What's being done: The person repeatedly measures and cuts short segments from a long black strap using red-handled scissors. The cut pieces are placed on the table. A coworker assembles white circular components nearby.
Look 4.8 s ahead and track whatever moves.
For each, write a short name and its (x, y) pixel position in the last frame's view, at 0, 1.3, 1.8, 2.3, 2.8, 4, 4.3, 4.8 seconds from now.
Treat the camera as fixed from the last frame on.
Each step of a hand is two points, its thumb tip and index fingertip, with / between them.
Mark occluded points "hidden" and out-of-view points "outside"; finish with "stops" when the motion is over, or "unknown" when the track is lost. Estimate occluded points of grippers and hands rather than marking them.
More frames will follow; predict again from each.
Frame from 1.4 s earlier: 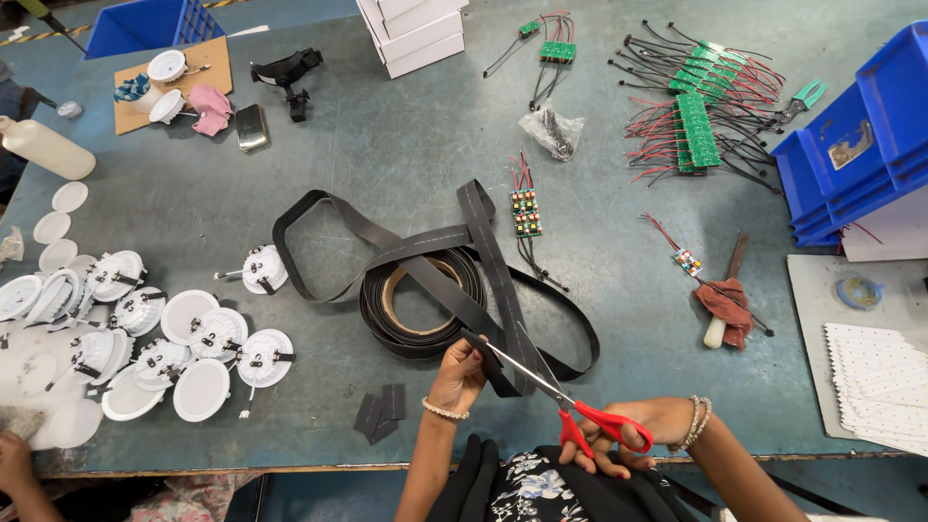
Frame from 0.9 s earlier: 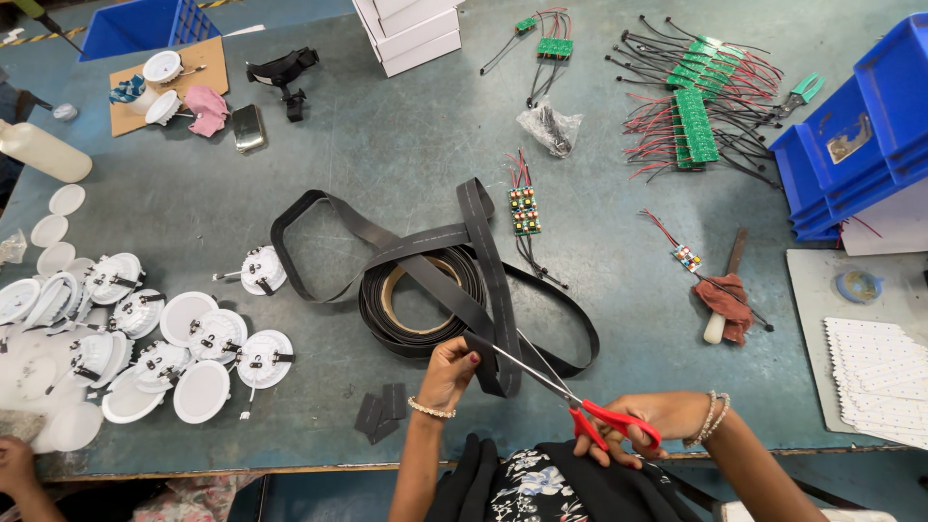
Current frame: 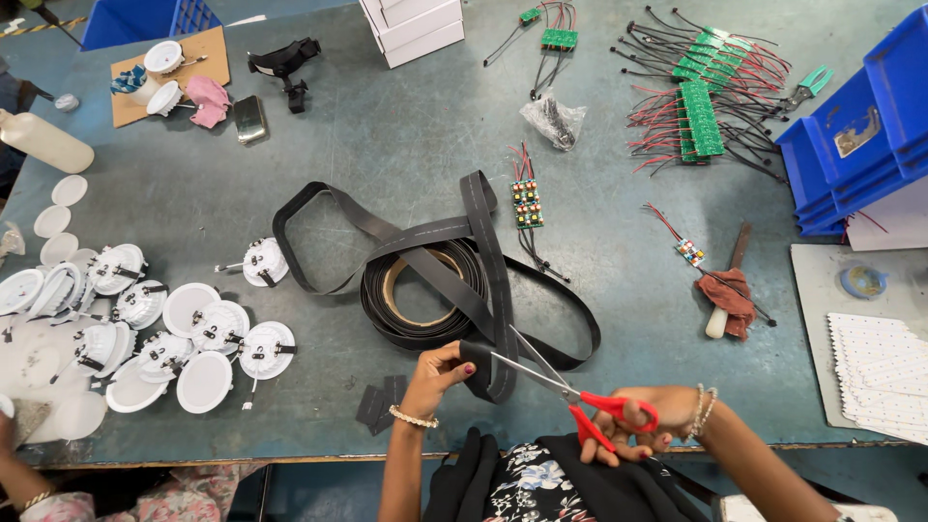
red-handled scissors: (576, 396) (562, 404) (566, 412) (566, 414) (571, 414) (571, 425) (574, 425) (577, 430)
left hand: (475, 368)/(480, 362) (482, 388)/(485, 382) (483, 384)/(487, 379) (481, 385)/(488, 377) (483, 386)/(488, 375) (475, 397)/(481, 387) (473, 397)/(479, 385) (479, 404)/(488, 391)
right hand: (628, 403)/(589, 458) (600, 420)/(607, 448) (606, 454)/(612, 449) (601, 450)/(611, 452) (603, 449)/(619, 452) (595, 457)/(615, 459) (596, 459)/(616, 461) (606, 471)/(603, 466)

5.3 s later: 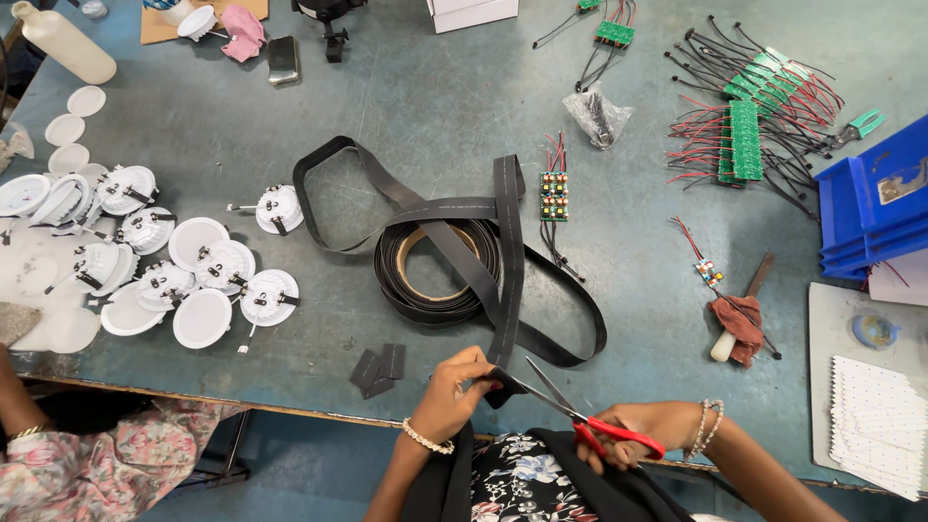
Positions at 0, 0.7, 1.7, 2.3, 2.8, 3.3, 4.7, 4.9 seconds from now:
red-handled scissors: (580, 421) (579, 415) (574, 397) (626, 323) (616, 317) (627, 322) (627, 413) (616, 402)
long black strap from a roll: (490, 260) (486, 259) (481, 258) (471, 254) (473, 251) (475, 250) (487, 259) (487, 257)
left hand: (490, 382)/(501, 378) (484, 373)/(492, 363) (490, 351)/(487, 336) (548, 338)/(552, 327) (516, 318)/(520, 312) (460, 330)/(450, 323) (565, 312)/(566, 314) (563, 315)/(564, 315)
right hand: (618, 466)/(589, 464) (595, 453)/(616, 456) (587, 437)/(580, 427) (579, 340)/(590, 332) (573, 338)/(583, 332) (585, 347)/(592, 331) (644, 439)/(620, 459) (638, 432)/(610, 448)

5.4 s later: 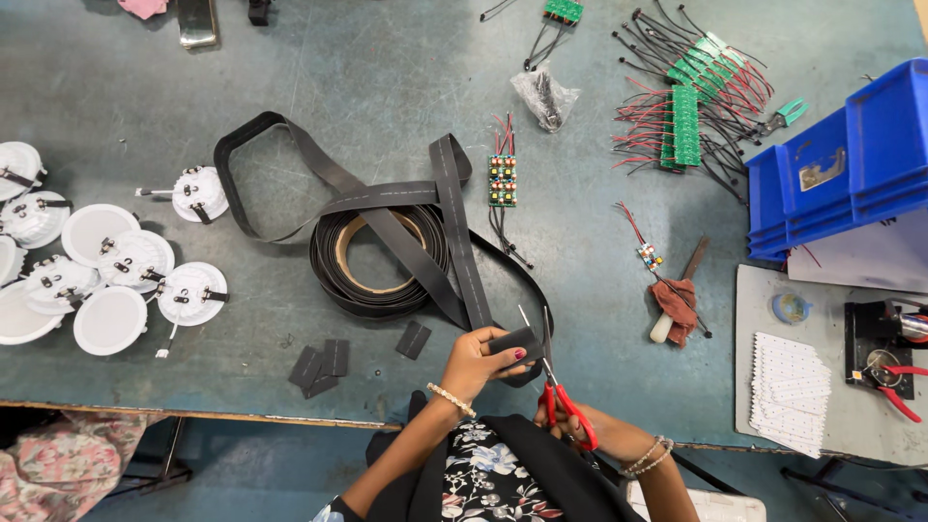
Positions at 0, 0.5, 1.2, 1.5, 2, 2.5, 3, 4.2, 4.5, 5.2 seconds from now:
red-handled scissors: (552, 384) (548, 378) (547, 380) (544, 377) (538, 379) (523, 377) (514, 375) (517, 370) (518, 368) (540, 348)
left hand: (519, 351)/(519, 344) (515, 349)/(514, 343) (518, 350)/(516, 346) (517, 350)/(516, 345) (516, 356)/(514, 347) (503, 349)/(508, 350) (494, 346)/(498, 347) (490, 336)/(493, 339) (489, 335)/(493, 339) (458, 338)/(459, 338)
right hand: (573, 420)/(539, 419) (574, 409)/(539, 420) (570, 414)/(531, 418) (570, 410)/(525, 412) (538, 423)/(522, 406) (525, 426)/(504, 386) (515, 422)/(494, 385) (537, 399)/(521, 417) (540, 396)/(521, 417) (541, 380)/(531, 391)

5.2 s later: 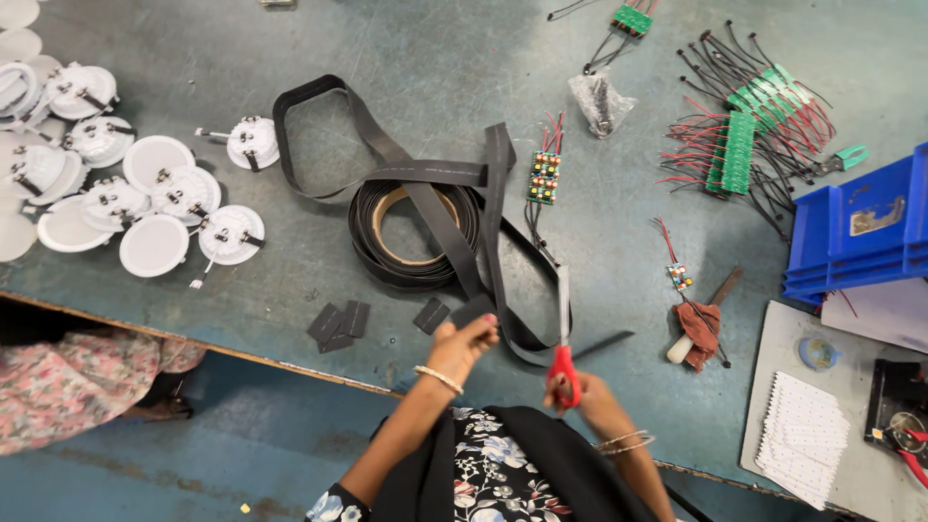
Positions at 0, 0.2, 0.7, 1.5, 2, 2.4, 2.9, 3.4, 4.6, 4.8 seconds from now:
red-handled scissors: (563, 348) (629, 340) (664, 353) (706, 358) stops
long black strap from a roll: (473, 229) (473, 229) (473, 229) (499, 231) (524, 251) (526, 254) (526, 256) (526, 258) (527, 265) (530, 265)
short black strap piece: (432, 315) (432, 315) (432, 315) (458, 312) (646, 334) (648, 359) (655, 367) (654, 364) (650, 364) (656, 353)
short black strap piece: (473, 312) (404, 314) (376, 316) (412, 316) stops
left hand: (485, 321)/(486, 322) (415, 314)/(414, 318) (382, 322)/(342, 312) (460, 311)/(443, 321) (654, 356)/(647, 353) (642, 352)/(655, 318) (652, 357)/(668, 358) (654, 360)/(667, 360) (658, 350)/(666, 355) (657, 337)/(658, 341)
right hand: (560, 377)/(547, 387) (623, 367)/(633, 369) (649, 376)/(675, 370) (689, 385)/(685, 374) (679, 350)/(672, 347) (674, 372)/(667, 369) (668, 371)/(675, 369) (668, 366)/(675, 368) (667, 371)/(674, 354) (670, 361)/(687, 355)

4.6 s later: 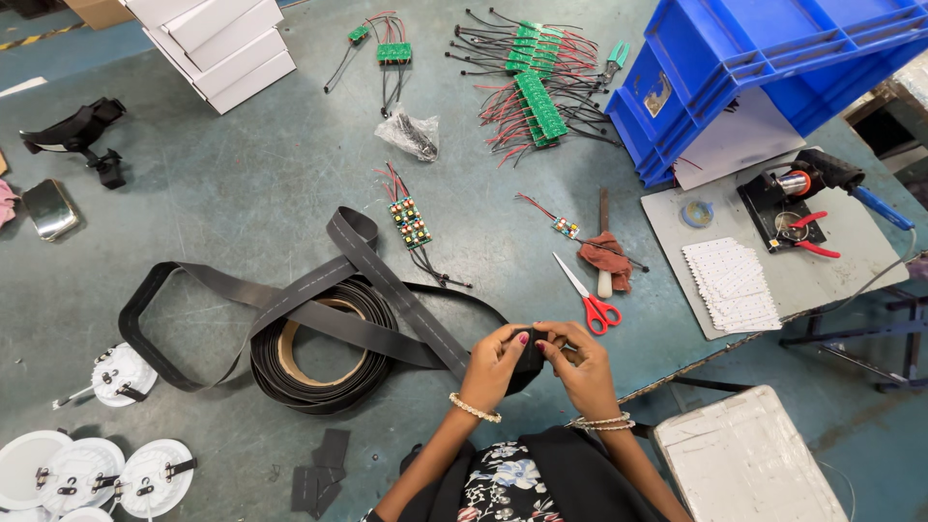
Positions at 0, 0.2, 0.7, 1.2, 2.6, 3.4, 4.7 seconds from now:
red-handled scissors: (589, 299) (589, 299) (589, 299) (589, 299) (589, 299) (553, 294) (432, 344)
long black strap from a roll: (389, 334) (394, 329) (406, 302) (414, 302) (349, 315) (354, 317) (323, 315)
short black strap piece: (528, 349) (528, 335) (536, 328) (516, 342) hidden (412, 387) (393, 400)
left hand: (523, 337)/(535, 333) (516, 326)/(523, 325) (530, 311)/(540, 310) (497, 332)/(505, 334) (427, 390)/(429, 390) (410, 382)/(415, 383) (392, 399)/(404, 398)
right hand: (540, 348)/(537, 329) (540, 337)/(549, 321) (542, 337)/(539, 338) (549, 338)/(553, 326) (367, 348)/(376, 338) (561, 315)/(566, 297) (431, 373)/(422, 377)

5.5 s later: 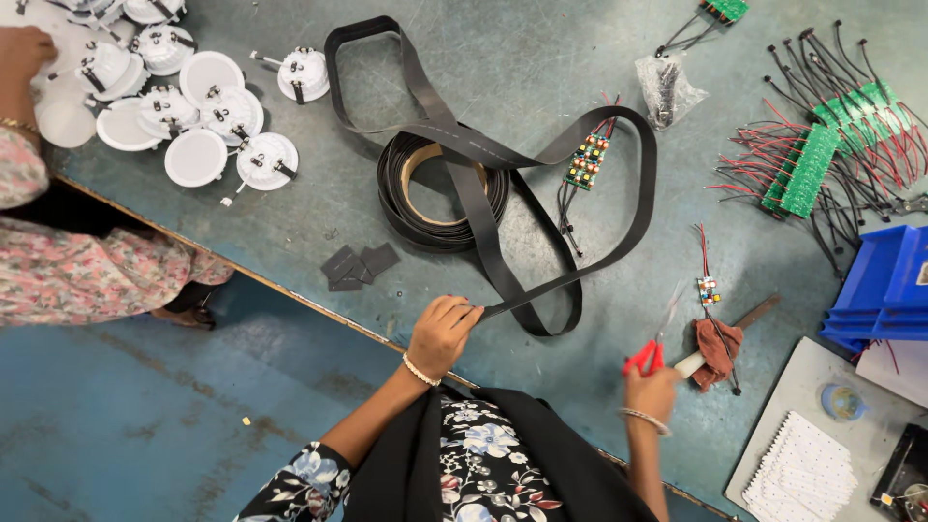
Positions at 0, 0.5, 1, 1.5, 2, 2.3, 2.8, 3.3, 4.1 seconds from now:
red-handled scissors: (654, 342) (653, 352) (653, 352) (653, 352) (653, 352) (653, 352) (658, 353) (635, 354) (506, 353)
short black strap piece: (495, 321) (496, 329) (478, 329) (478, 329) (476, 325) (475, 315) (461, 314) (464, 320) (471, 326)
left hand: (472, 324)/(480, 309) (479, 338)/(490, 323) (446, 323)/(459, 304) (461, 320)/(476, 319) (460, 318)/(473, 313) (470, 315)/(476, 307) (461, 315)/(467, 307) (466, 318)/(472, 310) (468, 325)/(474, 317)
right hand: (631, 362)/(660, 372) (536, 330)/(525, 340) (496, 323)/(494, 328) (498, 322)/(494, 326) (496, 327)/(492, 324) (497, 319)/(491, 321) (648, 388)/(677, 382) (616, 377)/(609, 381) (516, 375)/(501, 379)

